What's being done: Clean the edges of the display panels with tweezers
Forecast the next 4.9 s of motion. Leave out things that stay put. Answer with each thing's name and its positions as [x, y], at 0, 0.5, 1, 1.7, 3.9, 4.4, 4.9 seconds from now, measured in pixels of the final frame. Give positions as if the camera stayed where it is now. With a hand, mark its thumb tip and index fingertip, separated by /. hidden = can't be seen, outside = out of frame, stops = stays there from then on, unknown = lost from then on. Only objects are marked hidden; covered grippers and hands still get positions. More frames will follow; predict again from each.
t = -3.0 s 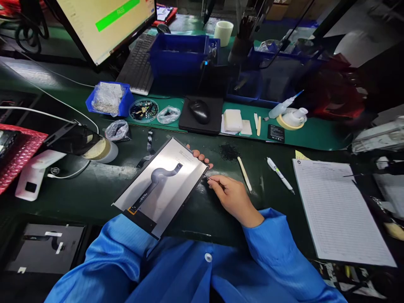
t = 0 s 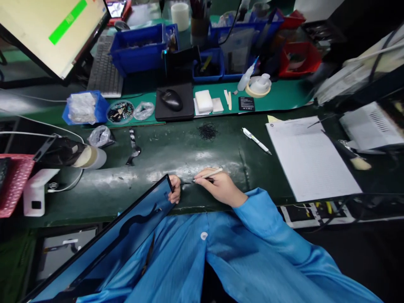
display panel with flex cable: [110, 248] [105, 242] [107, 246] [112, 246] hidden hidden [140, 177]
metal tweezers: [184, 183] [181, 183] [183, 183] [183, 182] hidden [188, 138] [201, 138]
long wooden stick: [209, 174] [206, 175] [208, 175] [207, 179] [230, 129] [232, 147] [232, 147]
right hand: [198, 178]/[195, 181] [194, 180]/[192, 182] [195, 180]/[192, 182] [193, 181]/[190, 183] [222, 132]/[219, 130] [189, 139]/[185, 140] [201, 137]/[196, 139]

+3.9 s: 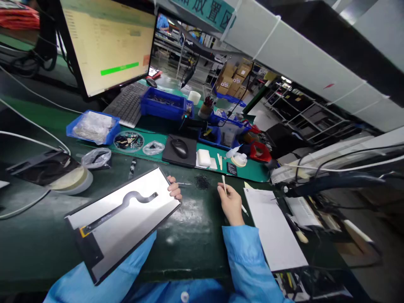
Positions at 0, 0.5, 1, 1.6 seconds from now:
metal tweezers: hidden [196, 187] [204, 190] [195, 198]
long wooden stick: [225, 187] [224, 203] stops
right hand: [219, 188]/[215, 185] [199, 190]/[190, 187] [205, 189]/[198, 189] [194, 199]/[190, 196]

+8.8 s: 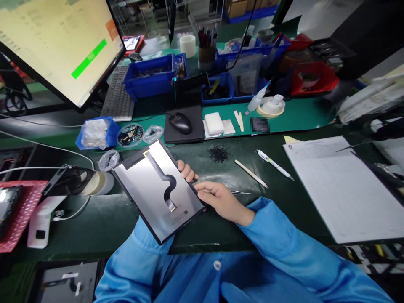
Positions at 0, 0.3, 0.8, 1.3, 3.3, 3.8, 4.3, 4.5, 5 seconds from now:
display panel with flex cable: [158, 190] [160, 189] [160, 193] [167, 199] hidden hidden [165, 199] [161, 193] [154, 190]
metal tweezers: [240, 193] [240, 193] [240, 193] [240, 193] [240, 193] [240, 193] [240, 193] [240, 193] [221, 190]
left hand: [170, 167]/[177, 173] [176, 167]/[180, 175] [175, 174]/[183, 177] [171, 172]/[181, 177] unknown
right hand: [195, 195]/[190, 194] [198, 193]/[198, 201] [198, 201]/[205, 202] [197, 202]/[198, 201] [202, 200]/[202, 199] [200, 201]/[202, 199] [198, 202]/[204, 200] [198, 201]/[200, 199] [222, 191]/[221, 191]

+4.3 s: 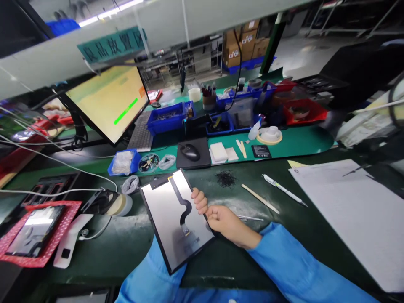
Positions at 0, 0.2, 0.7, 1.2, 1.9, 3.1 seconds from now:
display panel with flex cable: [177, 220] [173, 214] [167, 211] [170, 210] stops
metal tweezers: [249, 218] [249, 218] [232, 214] [210, 214] [210, 214] [211, 219]
left hand: [194, 187]/[193, 197] [193, 190]/[190, 197] [186, 188]/[181, 192] [188, 188]/[185, 191] [188, 188]/[186, 192] [194, 192]/[188, 193]
right hand: [207, 224]/[213, 222] [207, 223]/[209, 222] [231, 215]/[230, 215] [212, 215]/[204, 214] [211, 215]/[205, 214] [212, 221]/[203, 219]

